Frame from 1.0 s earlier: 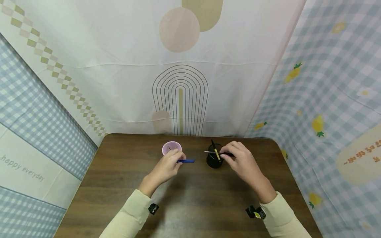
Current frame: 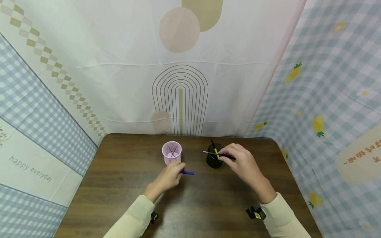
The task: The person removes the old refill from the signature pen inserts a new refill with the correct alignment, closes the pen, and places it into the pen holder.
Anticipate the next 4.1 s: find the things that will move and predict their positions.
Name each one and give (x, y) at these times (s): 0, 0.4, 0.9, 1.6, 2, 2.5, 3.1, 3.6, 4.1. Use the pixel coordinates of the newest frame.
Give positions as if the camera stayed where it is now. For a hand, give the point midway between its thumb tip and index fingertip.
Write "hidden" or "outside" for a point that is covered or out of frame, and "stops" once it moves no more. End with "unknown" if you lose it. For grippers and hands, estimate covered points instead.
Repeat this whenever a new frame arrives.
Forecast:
blue pen barrel: (184, 172) (184, 178) (185, 184) (186, 189) stops
left hand: (184, 173) (185, 179) (185, 183) (187, 187) (187, 188) (187, 180) (194, 159) (203, 153) (210, 156)

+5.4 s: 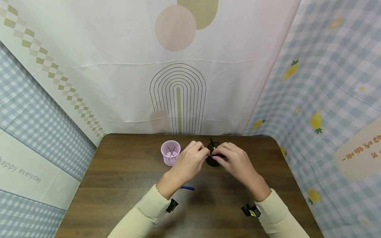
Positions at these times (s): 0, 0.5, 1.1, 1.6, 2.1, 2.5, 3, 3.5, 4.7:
thin pen refill: (210, 155) (209, 155) (207, 155) (205, 155) (203, 156) (201, 156) (201, 157) (197, 155) (194, 161)
left hand: (209, 155) (204, 154) (200, 154) (197, 154) (196, 154) (196, 155) (196, 156) (192, 155) (188, 162)

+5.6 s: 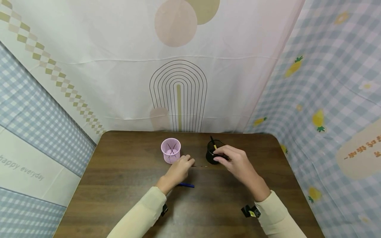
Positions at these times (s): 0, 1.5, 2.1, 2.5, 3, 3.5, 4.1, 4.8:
thin pen refill: (196, 166) (194, 174) stops
left hand: (191, 164) (191, 171) (191, 171) (190, 171) (188, 168) (181, 158) (177, 147) (178, 146)

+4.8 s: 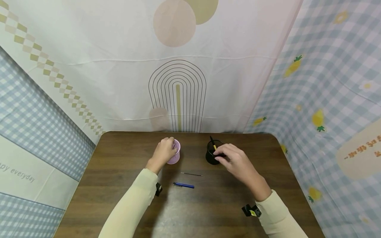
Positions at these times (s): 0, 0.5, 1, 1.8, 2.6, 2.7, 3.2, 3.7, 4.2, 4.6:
thin pen refill: hidden hidden hidden hidden hidden hidden hidden (173, 145) (175, 141) (176, 137)

